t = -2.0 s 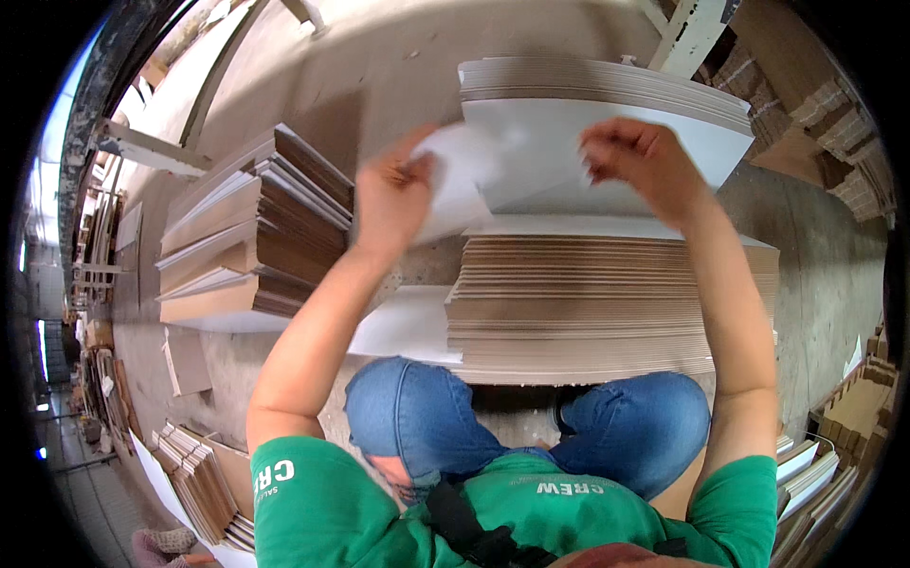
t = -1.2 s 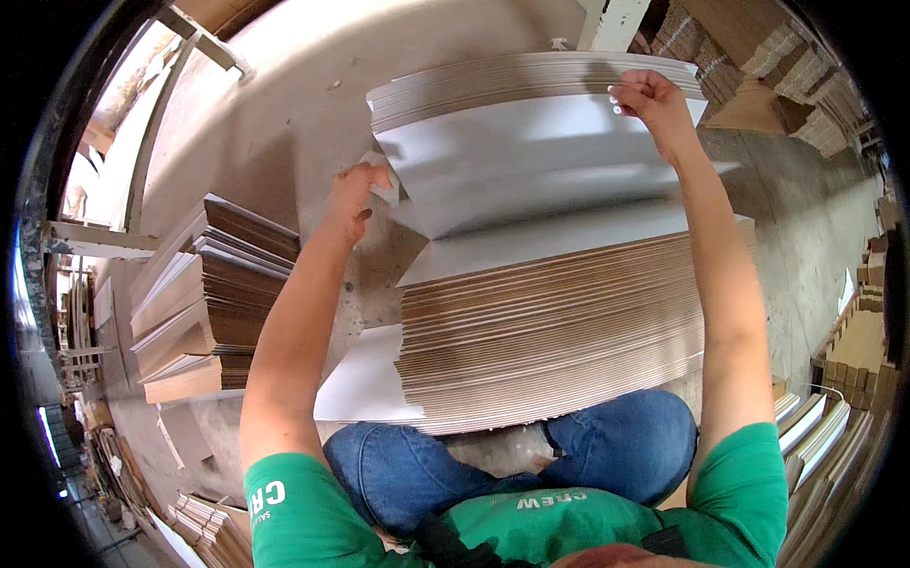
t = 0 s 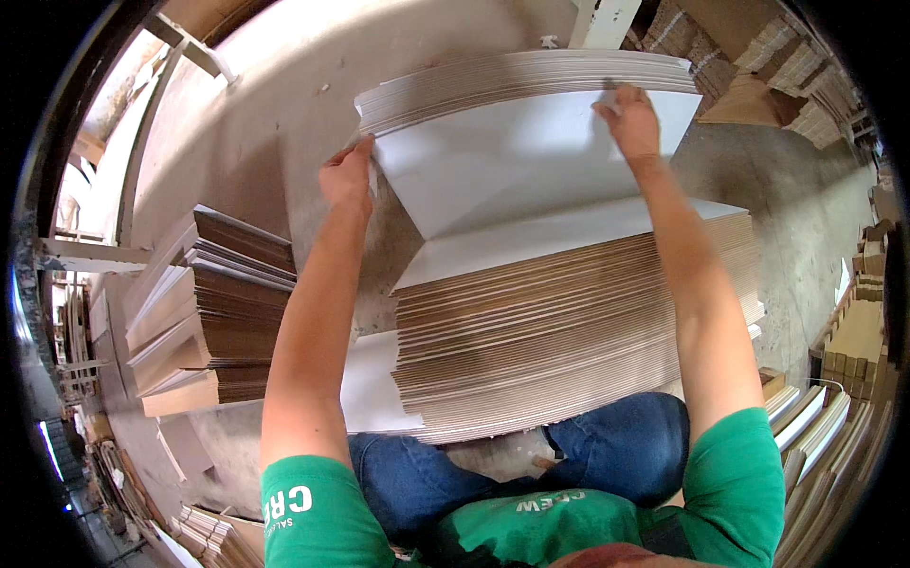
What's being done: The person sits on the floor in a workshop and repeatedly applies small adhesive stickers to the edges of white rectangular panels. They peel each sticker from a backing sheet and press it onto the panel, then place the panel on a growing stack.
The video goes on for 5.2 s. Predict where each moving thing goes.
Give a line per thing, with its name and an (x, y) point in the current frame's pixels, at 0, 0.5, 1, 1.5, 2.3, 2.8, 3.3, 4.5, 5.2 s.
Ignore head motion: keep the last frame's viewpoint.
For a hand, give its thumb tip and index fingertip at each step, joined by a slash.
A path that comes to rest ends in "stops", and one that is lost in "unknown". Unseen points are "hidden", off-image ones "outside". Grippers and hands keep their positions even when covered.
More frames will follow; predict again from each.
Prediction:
white sticker sheet: (371, 173) (353, 150) (350, 154) (351, 220) (594, 244) (496, 287) (353, 233) (268, 437) (279, 433)
white rectangular panel: (533, 159) (562, 233) (562, 233) hidden hidden hidden hidden hidden hidden
left hand: (367, 136)/(358, 151) (377, 137)/(354, 157) (361, 148)/(347, 156) (347, 230)/(323, 187) (542, 311)/(556, 262) (465, 369)/(488, 307) (354, 283)/(320, 230) (365, 477)/(303, 460) (377, 459)/(317, 441)
right hand: (605, 100)/(621, 95) (593, 111)/(591, 99) (633, 141)/(647, 145) (628, 383)/(627, 374) (652, 421)/(651, 411) (635, 396)/(621, 377) (611, 383)/(588, 363) (565, 288)/(536, 281) (568, 288)/(554, 265)

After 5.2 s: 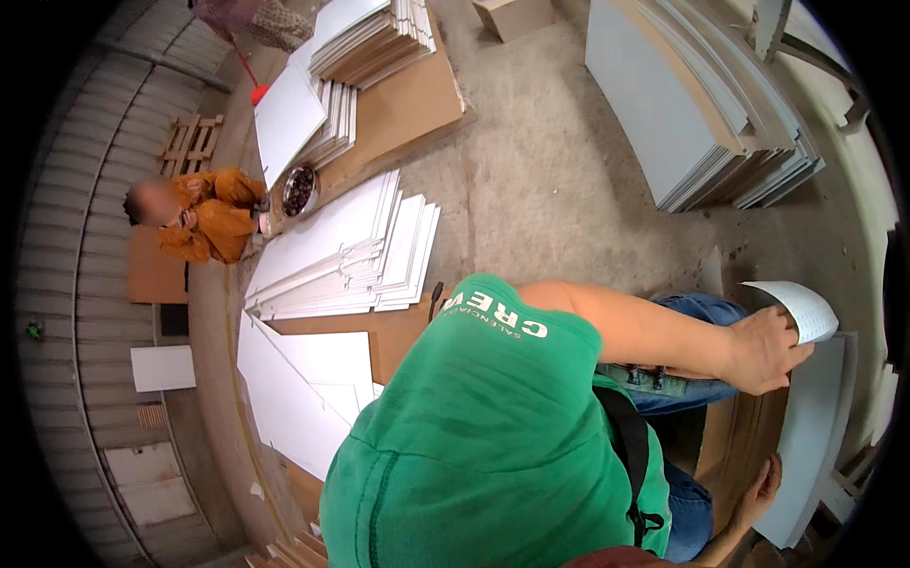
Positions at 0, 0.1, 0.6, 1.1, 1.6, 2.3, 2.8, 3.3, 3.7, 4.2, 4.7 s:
white sticker sheet: (802, 307) (803, 310) (821, 385) (822, 409) (812, 406) (832, 321) (828, 326) (832, 319) (829, 355) (829, 403) (807, 407)
white rectangular panel: (808, 433) (808, 433) (808, 433) (808, 433) (808, 433) (808, 433) (798, 435) (758, 447) hidden hidden hidden
white rectangular panel: hidden hidden hidden hidden hidden hidden hidden (819, 444) (817, 491) stops
left hand: (782, 384)/(802, 348) (788, 376)/(806, 348) (821, 372)/(833, 357) (820, 409)/(828, 401) (820, 394)/(827, 390) (840, 337)/(830, 321) (836, 335)/(831, 321) (839, 333)/(830, 314) (824, 351)/(830, 343) (813, 410)/(832, 399) (814, 395)/(818, 392)
right hand: (768, 466)/(775, 457) (750, 508)/(752, 496) (753, 535)/(763, 531) (812, 446)/(819, 444) (807, 436)/(816, 432) (804, 449)/(809, 450) (817, 473)/(820, 479) (807, 460)/(813, 464) (823, 461)/(820, 466) (813, 432)/(826, 423) (810, 425)/(812, 420)

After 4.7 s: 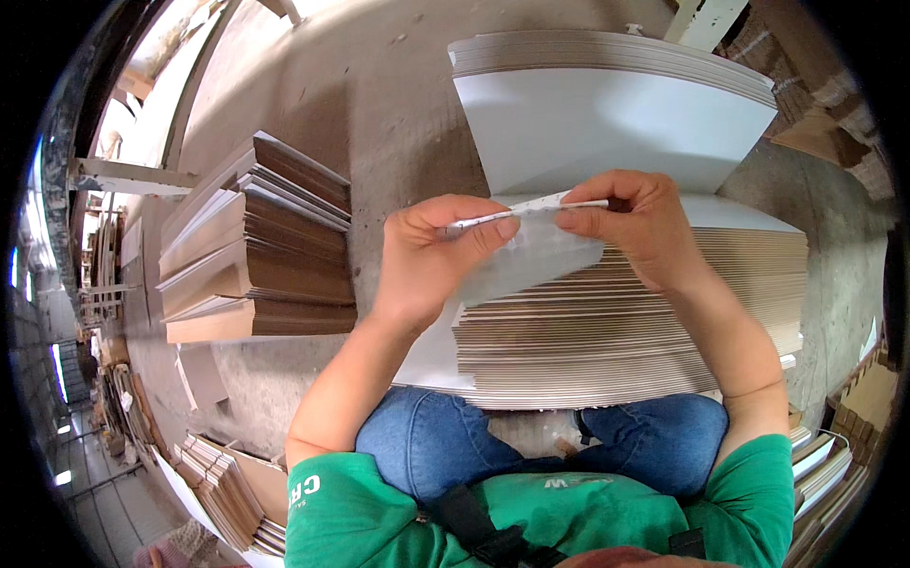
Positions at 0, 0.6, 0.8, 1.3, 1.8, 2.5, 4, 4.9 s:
white sticker sheet: (529, 241) (539, 238) (529, 231) (503, 262) (447, 150) (454, 125) (446, 113) (451, 142)
left hand: (506, 230)/(505, 211) (486, 226)/(490, 208) (488, 224)/(486, 197) (504, 234)/(508, 196) (435, 162)/(418, 130) (456, 78)/(452, 96) (456, 85)/(443, 91) (448, 152)/(422, 131)
right hand: (570, 220)/(564, 206) (600, 190)/(589, 191) (589, 173)/(588, 152) (509, 232)/(501, 216) (600, 113)/(586, 110) (656, 94)/(665, 97) (696, 82)/(710, 86) (702, 82)/(709, 87)

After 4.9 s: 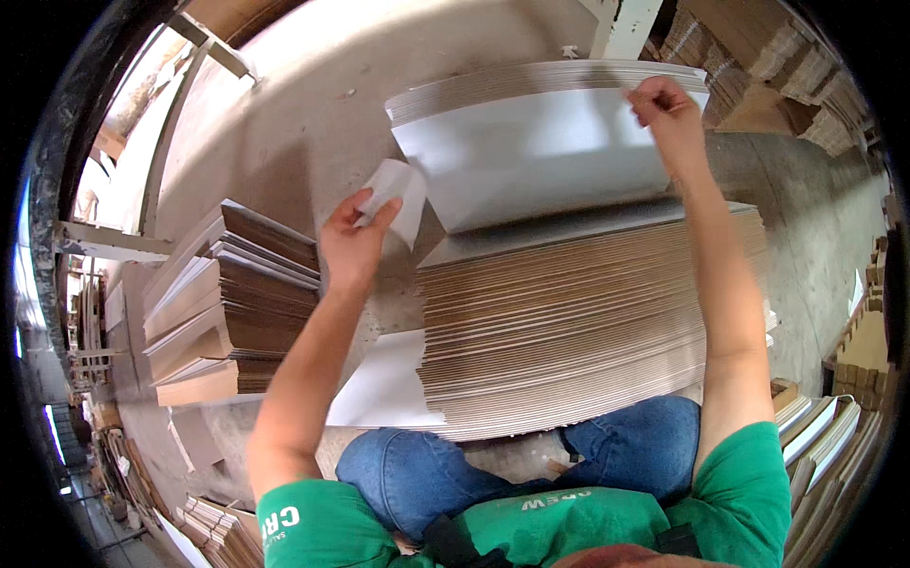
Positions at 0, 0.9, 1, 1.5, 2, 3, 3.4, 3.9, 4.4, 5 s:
white sticker sheet: (398, 196) (452, 269) (450, 271) (331, 146) hidden hidden hidden hidden (414, 222) (476, 287)
white rectangular panel: hidden hidden hidden hidden hidden (547, 152) (549, 153) (575, 224) hidden hidden
white rectangular panel: hidden hidden hidden hidden hidden hidden hidden (547, 151) (572, 218) (572, 218)
left hand: (396, 207)/(372, 189) (445, 253)/(439, 229) (441, 250)/(436, 227) (357, 158)/(352, 146) (401, 129)/(398, 143) (406, 117)/(401, 141) (405, 130)/(398, 146) (404, 118)/(395, 140) (390, 224)/(376, 198) (455, 276)/(447, 242)
right hand: (627, 95)/(635, 98) (481, 237)/(469, 225) (479, 242)/(468, 228) (553, 118)/(543, 119) (588, 103)/(602, 99) (586, 110)/(591, 96) (614, 89)/(632, 92) (591, 102)/(595, 93) (586, 128)/(588, 138) (543, 236)/(528, 221)

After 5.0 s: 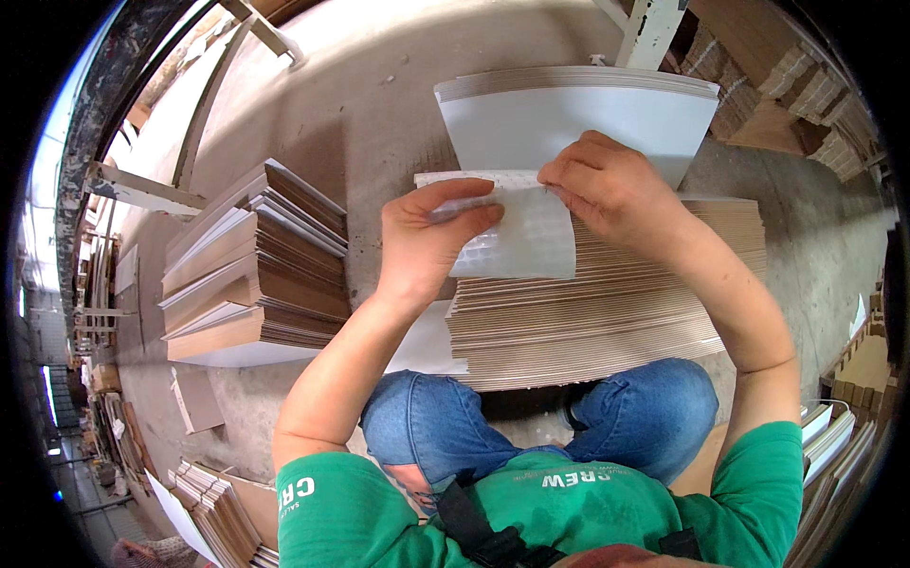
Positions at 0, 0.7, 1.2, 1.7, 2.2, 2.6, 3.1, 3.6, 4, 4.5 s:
white sticker sheet: (512, 227) (405, 127) (425, 109) (422, 109) (430, 142) (524, 199) (545, 249) (544, 259) (541, 250) (514, 268)
white rectangular panel: (576, 128) (576, 128) (566, 137) (591, 206) hidden hidden hidden hidden hidden hidden
white rectangular panel: hidden hidden hidden (568, 139) (583, 195) hidden hidden hidden hidden hidden
left hand: (495, 217)/(490, 191) (407, 133)/(408, 126) (440, 103)/(436, 117) (446, 100)/(434, 111) (452, 167)/(443, 150) (527, 261)/(509, 185) (533, 250)/(527, 223) (493, 232)/(500, 218) (503, 238)/(505, 216) (501, 242)/(507, 211)
right hand: (567, 189)/(556, 177) (578, 115)/(575, 113) (610, 96)/(624, 98) (602, 111)/(604, 96) (666, 95)/(659, 94) (580, 236)/(568, 170) (585, 236)/(581, 215) (609, 207)/(598, 213) (583, 202)/(580, 176) (523, 230)/(500, 221)

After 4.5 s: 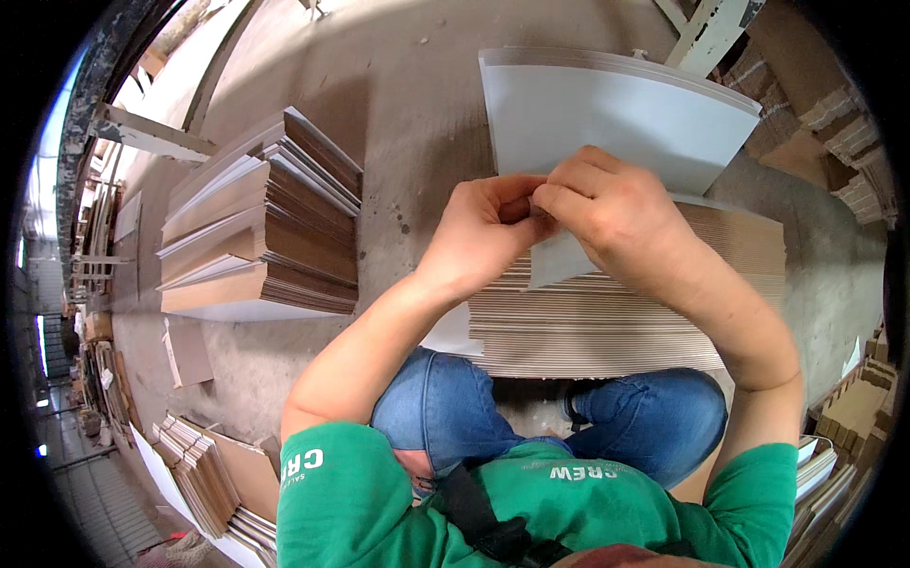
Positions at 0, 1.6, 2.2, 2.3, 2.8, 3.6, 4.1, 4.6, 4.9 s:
white sticker sheet: (560, 253) (463, 109) (473, 108) (475, 94) (469, 107) (482, 109) (555, 202) (540, 212) (491, 122)
white rectangular panel: (614, 121) (609, 148) (621, 191) hidden hidden hidden hidden hidden hidden
white rectangular panel: hidden (608, 90) (615, 142) (626, 170) (623, 190) hidden hidden hidden hidden
white rectangular panel: hidden hidden (635, 89) (635, 89) (636, 120) hidden hidden hidden hidden
left hand: (550, 223)/(558, 191) (491, 77)/(482, 84) (490, 71)/(485, 78) (488, 67)/(479, 77) (486, 70)/(476, 79) (486, 130)/(477, 119) (544, 204)/(546, 164) (540, 169)/(541, 155) (465, 108)/(468, 90)
right hand: (576, 214)/(556, 200) (673, 89)/(677, 82) (689, 85)/(700, 92) (675, 88)/(683, 87) (685, 82)/(699, 87) (697, 78)/(707, 90) (591, 177)/(584, 160) (583, 181)/(575, 171) (633, 103)/(616, 99)

